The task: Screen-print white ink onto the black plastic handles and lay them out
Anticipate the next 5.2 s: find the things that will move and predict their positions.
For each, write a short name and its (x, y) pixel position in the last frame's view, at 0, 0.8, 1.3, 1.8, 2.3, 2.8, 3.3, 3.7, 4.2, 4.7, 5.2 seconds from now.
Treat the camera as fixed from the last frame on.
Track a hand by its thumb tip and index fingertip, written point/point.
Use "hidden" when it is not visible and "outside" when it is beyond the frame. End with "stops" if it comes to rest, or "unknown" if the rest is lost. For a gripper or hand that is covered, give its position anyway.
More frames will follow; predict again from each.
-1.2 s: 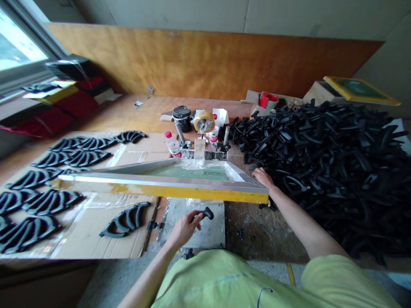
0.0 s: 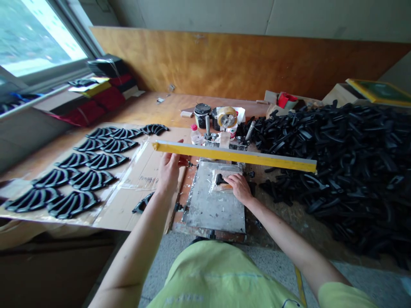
screen printing frame with yellow edge: (228, 157) (221, 197) (220, 196) (220, 196) (221, 198) (236, 158) (239, 147) stops
small wooden squeegee: (225, 140) (223, 154) (224, 172) (222, 174) (226, 152) (229, 139) stops
black plastic handle: (223, 181) hidden hidden hidden hidden (225, 179) (146, 216) (135, 220) (128, 211) (128, 205) (141, 140)
fan-shaped bunch of black handles: (143, 204) (143, 204) (143, 204) (143, 204) (143, 204) (143, 204) (143, 204) (150, 202) (146, 198) (146, 193) (152, 139)
left hand: (179, 149)/(185, 149) (194, 192)/(192, 184) (194, 192)/(194, 186) (193, 192)/(194, 186) (189, 186)/(191, 181) (184, 156)/(191, 154) (143, 212)/(153, 218) (134, 216)/(141, 223) (144, 210)/(142, 207) (148, 201)/(147, 202) (151, 144)/(152, 145)
right hand: (230, 184)/(224, 180) (224, 159)/(222, 149) (227, 170)/(225, 170) (226, 177)/(223, 179) (228, 155)/(225, 143) (233, 184)/(230, 180) (163, 212)/(162, 206) (158, 206)/(162, 201) (160, 206)/(156, 201) (154, 200)/(153, 202) (154, 149)/(156, 147)

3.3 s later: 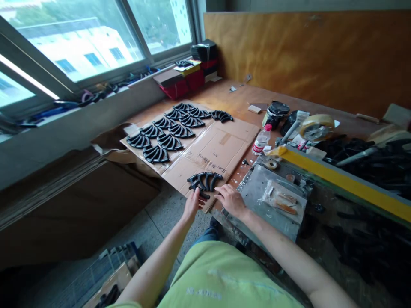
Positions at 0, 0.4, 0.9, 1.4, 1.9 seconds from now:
black plastic handle: (200, 192) (187, 188) (187, 178) (187, 173) (209, 122)
fan-shaped bunch of black handles: (206, 180) (202, 179) (201, 175) (201, 170) (219, 124)
left hand: (200, 187)/(203, 196) (188, 184)/(190, 192) (197, 184)/(196, 180) (201, 177)/(199, 177) (217, 128)/(216, 129)
right hand: (215, 197)/(214, 190) (207, 186)/(210, 183) (209, 187)/(207, 181) (206, 180)/(204, 180) (217, 134)/(219, 132)

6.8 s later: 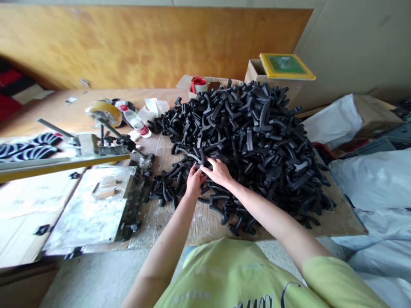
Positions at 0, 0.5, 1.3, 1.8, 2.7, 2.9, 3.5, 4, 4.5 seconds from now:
handful of black handles: hidden (241, 205) (243, 200) (230, 181) (199, 171) (196, 178) (196, 178) (192, 175) (184, 182)
left hand: (203, 167)/(198, 162) (213, 214)/(210, 202) (237, 203)/(227, 183) (230, 194)/(219, 178) (183, 176)/(169, 167) (196, 208)/(185, 191) (204, 209)/(197, 194) (193, 191)/(179, 178) (243, 214)/(251, 202)
right hand: (201, 167)/(203, 158) (272, 218)/(269, 223) (260, 195)/(253, 196) (240, 189)/(239, 180) (225, 174)/(223, 161) (250, 220)/(244, 201) (222, 207)/(212, 204) (217, 177)/(210, 167) (291, 225)/(288, 210)

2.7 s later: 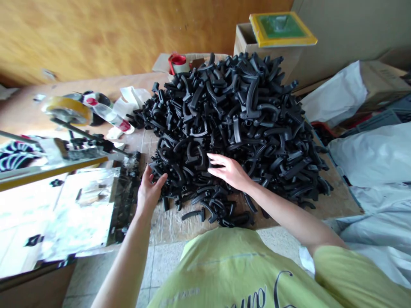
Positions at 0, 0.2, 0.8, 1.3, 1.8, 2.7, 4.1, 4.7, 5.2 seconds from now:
screen printing frame with yellow edge: (48, 172) (48, 172) (48, 172) (48, 172) (48, 172) (48, 172) (48, 172) (48, 172) (77, 167)
handful of black handles: (181, 169) (178, 178) (178, 178) (178, 173) (173, 179) (173, 179) hidden hidden hidden
left hand: (166, 175)/(150, 166) (185, 207)/(171, 191) (196, 205)/(187, 191) (180, 189)/(163, 178) (236, 207)/(244, 194) (222, 188)/(225, 181) (13, 246)/(31, 240) outside outside
right hand: (209, 172)/(206, 156) (242, 213)/(235, 195) (214, 201)/(202, 200) (201, 175)/(192, 165) (286, 214)/(283, 199) (226, 183)/(223, 174) (70, 197)/(81, 195) (70, 206)/(69, 194) (63, 208)/(56, 196)

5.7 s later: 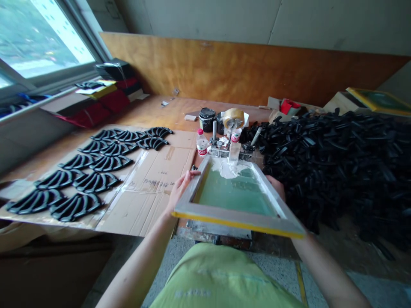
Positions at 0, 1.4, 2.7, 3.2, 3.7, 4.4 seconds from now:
screen printing frame with yellow edge: (232, 192) (227, 201) (226, 161) (233, 164) (230, 196) (226, 200)
small wooden squeegee: (234, 152) (230, 187) (238, 149) (238, 149) (238, 149) (233, 183)
left hand: (191, 173)/(200, 175) (201, 196)/(200, 190) unknown

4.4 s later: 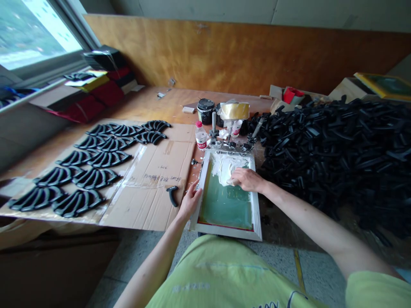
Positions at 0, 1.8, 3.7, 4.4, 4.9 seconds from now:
screen printing frame with yellow edge: (227, 193) (233, 156) (231, 189) (227, 194) (228, 193)
small wooden squeegee: (234, 177) (232, 142) (232, 142) (231, 177) (232, 171)
left hand: (202, 190)/(199, 183) (169, 197)/(167, 210) (190, 172)/(198, 172) (201, 191)/(199, 184) (202, 190)/(199, 183)
right hand: (236, 180)/(232, 183) (275, 194)/(270, 191) (259, 176)/(254, 175) (236, 178)/(231, 182) (229, 175)/(225, 173)

